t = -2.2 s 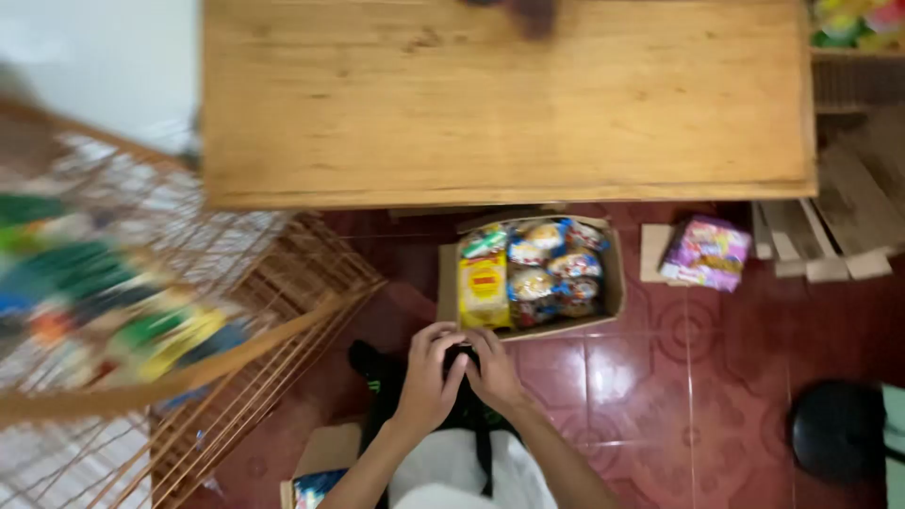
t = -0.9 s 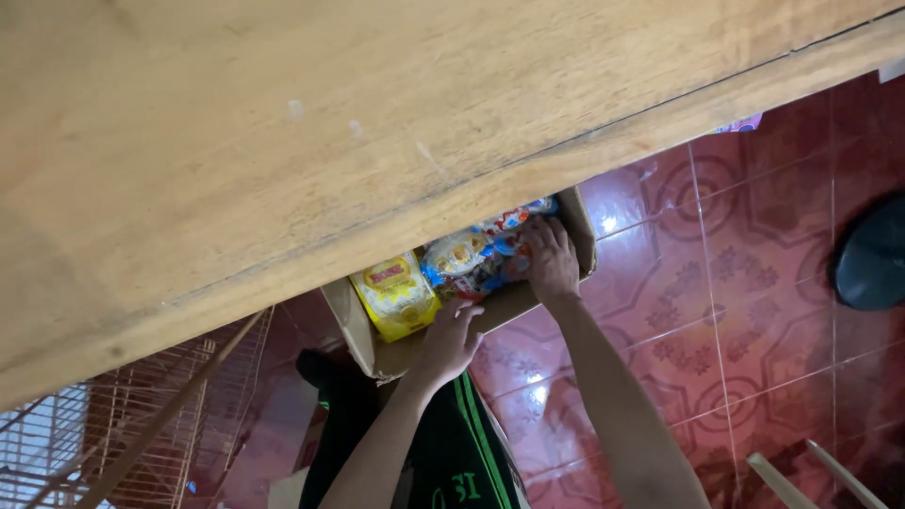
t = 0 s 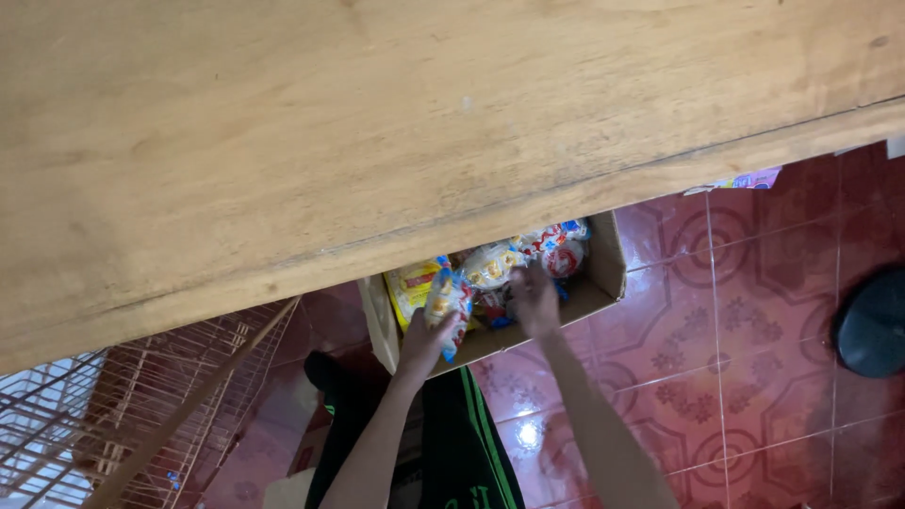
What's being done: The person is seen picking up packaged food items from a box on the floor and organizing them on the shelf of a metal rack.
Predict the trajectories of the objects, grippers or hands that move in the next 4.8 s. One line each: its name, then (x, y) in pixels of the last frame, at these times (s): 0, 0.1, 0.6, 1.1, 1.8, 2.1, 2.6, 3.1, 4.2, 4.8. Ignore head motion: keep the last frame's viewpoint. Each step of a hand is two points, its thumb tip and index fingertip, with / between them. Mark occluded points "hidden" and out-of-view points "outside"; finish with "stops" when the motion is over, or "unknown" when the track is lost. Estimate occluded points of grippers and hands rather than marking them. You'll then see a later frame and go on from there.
blue-ended white noodle packet: (448, 303) (441, 303) (426, 310) (384, 403) hidden hidden hidden hidden hidden hidden
blue-ended white noodle packet: (553, 238) (553, 238) (554, 240) (545, 394) outside hidden hidden hidden hidden hidden
left hand: (456, 314)/(440, 311) (445, 309)/(435, 307) (410, 313)/(429, 312) (406, 402)/(395, 374) unknown
right hand: (513, 272)/(514, 271) (527, 260)/(525, 263) (535, 240)/(543, 243) (558, 369)/(539, 354) outside outside unknown

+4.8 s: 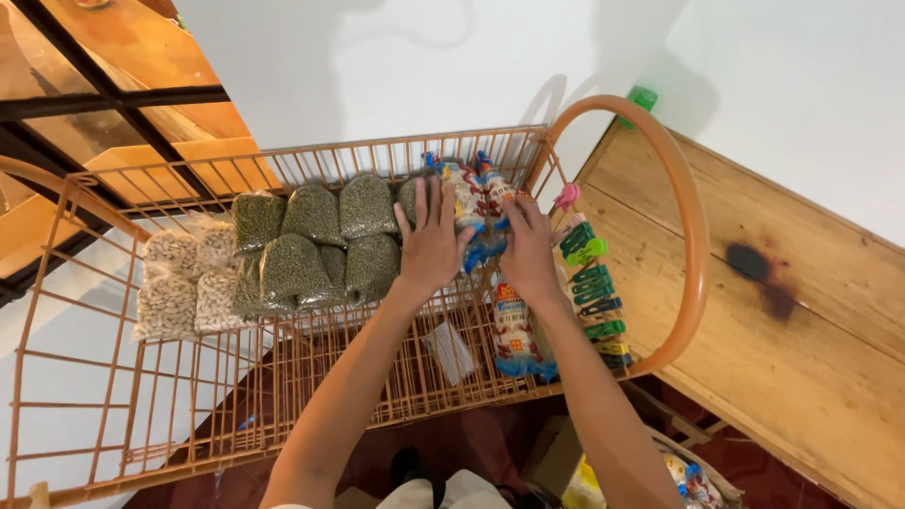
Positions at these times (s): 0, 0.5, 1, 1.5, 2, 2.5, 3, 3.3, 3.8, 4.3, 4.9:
blue-ended white noodle packet: (493, 191) (504, 213) stops
blue-ended white noodle packet: (642, 498) (642, 498) (642, 498) (642, 498) (642, 498) (631, 471) (636, 469) (634, 464) (609, 467) (608, 460) (652, 505)
blue-ended white noodle packet: (652, 479) (652, 479) (652, 479) (652, 479) (652, 479) hidden hidden hidden hidden (606, 503) outside
left hand: (473, 227)/(446, 184) (519, 279)/(509, 232) outside (649, 498)/(651, 491) (588, 484)/(587, 479) (576, 475)/(576, 469) (592, 475)/(583, 448) (600, 462)/(592, 449) (581, 460)/(571, 452) (574, 458)/(567, 454) (613, 508)/(607, 494)
right hand: (513, 237)/(505, 200) (532, 288)/(532, 258) outside outside (594, 502)/(596, 504) (604, 489)/(611, 468) (605, 476)/(611, 476) (586, 483)/(578, 480) (619, 473)/(615, 469) outside outside

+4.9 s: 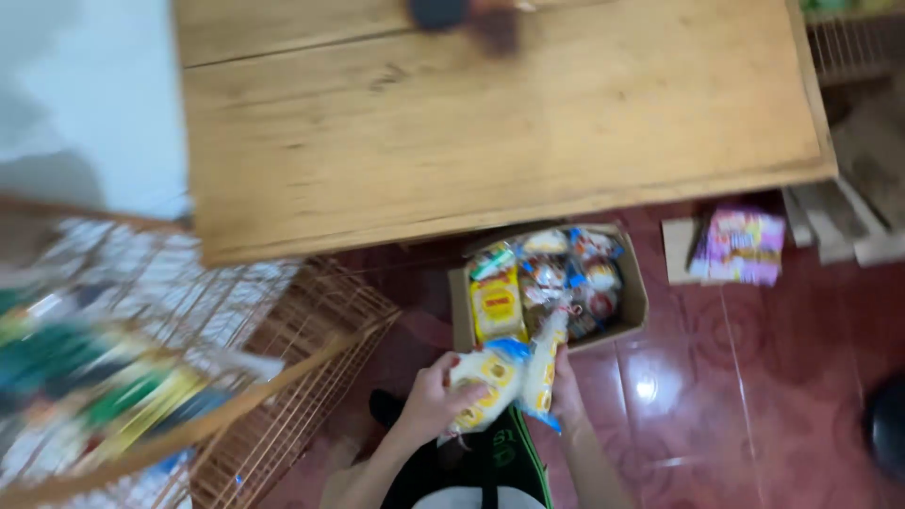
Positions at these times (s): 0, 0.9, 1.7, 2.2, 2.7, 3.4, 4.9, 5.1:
blue-ended white noodle packet: (481, 387) outside outside outside outside (18, 442) (41, 414) (50, 409)
blue-ended white noodle packet: (544, 368) (291, 443) (217, 477) outside outside outside outside outside
left hand: (484, 388)/(477, 369) outside (97, 429)/(39, 437) (40, 491)/(36, 457) outside (111, 440)/outside (100, 432)/(10, 402) (98, 428)/(12, 397)
right hand: (566, 347)/(528, 342) (303, 417)/(304, 358) (259, 476)/(256, 390) (204, 486)/(202, 422) (77, 503)/(42, 471) (156, 428)/(120, 364) (188, 424)/(63, 398) (204, 400)/(90, 365)

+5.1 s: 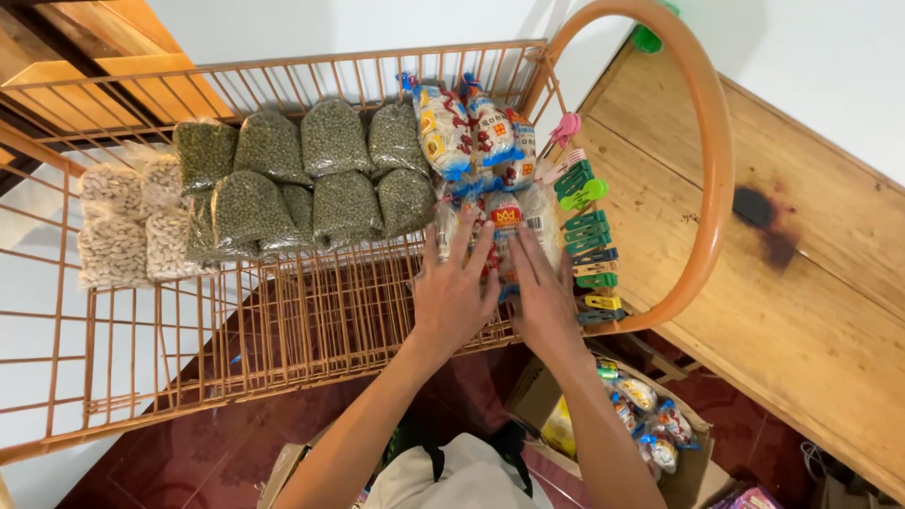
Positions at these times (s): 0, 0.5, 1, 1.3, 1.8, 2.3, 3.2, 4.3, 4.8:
blue-ended white noodle packet: (478, 240) (355, 257) stops
blue-ended white noodle packet: (445, 240) (440, 257) (332, 287) stops
blue-ended white noodle packet: hidden hidden hidden hidden (689, 440) (689, 440) (608, 429) (583, 405) (569, 409)
left hand: (491, 274)/(490, 223) (452, 261)/(418, 209) (420, 288)/(391, 247) (509, 351)/(515, 338) (616, 445)/(622, 438) (569, 452)/(572, 449) (551, 413)/(553, 410) (579, 418)/(579, 400) (555, 422)/(548, 400)
right hand: (523, 307)/(513, 237) (501, 301)/(496, 233) (504, 300)/(497, 263) (538, 352)/(531, 337) (606, 455)/(608, 440) (570, 474)/(568, 467) (600, 426)/(616, 423) (577, 401)/(580, 395) (629, 417)/(630, 413)

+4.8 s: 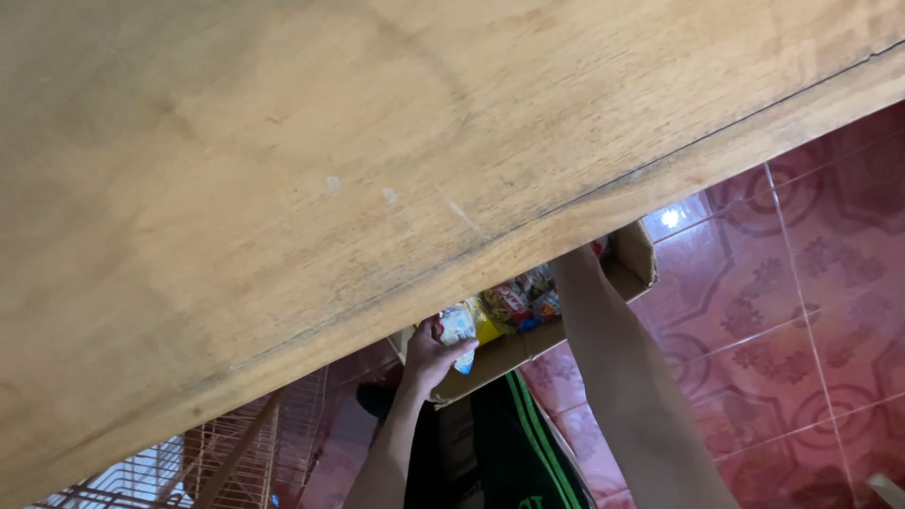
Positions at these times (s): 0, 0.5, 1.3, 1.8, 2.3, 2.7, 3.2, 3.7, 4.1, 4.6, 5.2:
blue-ended white noodle packet: (455, 332) (424, 336) outside hidden hidden hidden hidden hidden hidden hidden hidden
blue-ended white noodle packet: hidden (563, 254) outside hidden hidden hidden hidden hidden hidden hidden hidden
left hand: (472, 343)/(446, 322) (445, 344)/(438, 318) outside unknown
right hand: (529, 222)/(530, 209) (559, 254)/(563, 240) outside unknown

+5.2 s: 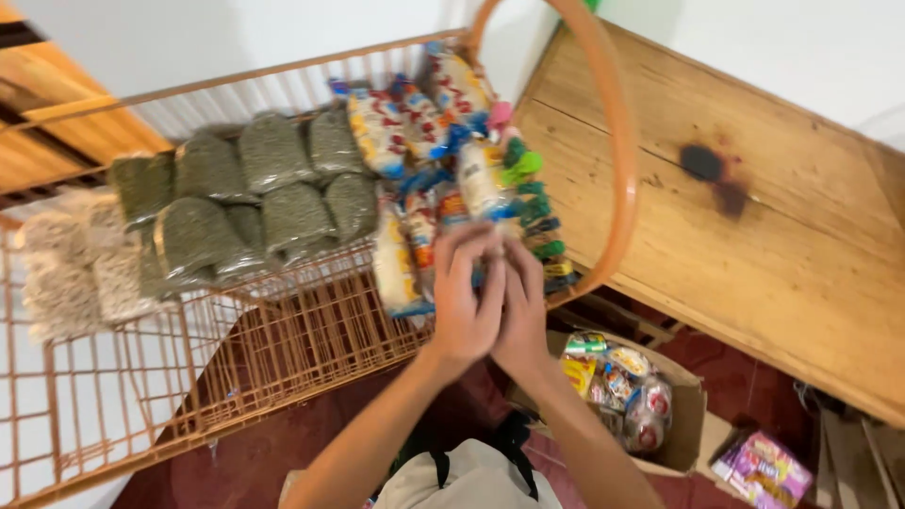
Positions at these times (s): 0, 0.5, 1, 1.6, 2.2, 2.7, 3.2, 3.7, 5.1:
blue-ended white noodle packet: (615, 385) (615, 385) (615, 385) (615, 385) hidden hidden hidden (569, 404) (595, 459)
blue-ended white noodle packet: (629, 361) (629, 361) (629, 361) hidden hidden hidden hidden hidden (631, 450)
left hand: (498, 260)/(497, 237) (670, 427)/(684, 414) (603, 414)/(606, 409) (567, 406)/(568, 404) (573, 400)/(574, 398) (567, 388)/(569, 388) (536, 384)/(542, 388) (550, 391)/(554, 395) (602, 446)/(604, 420)
right hand: (487, 286)/(499, 246) (684, 436)/(689, 428) (650, 466)/(654, 456) (604, 425)/(609, 415) (607, 415)/(612, 407) (617, 446)/(624, 437) (607, 407)/(616, 399) (607, 410)/(618, 399) (667, 451)/(631, 415)

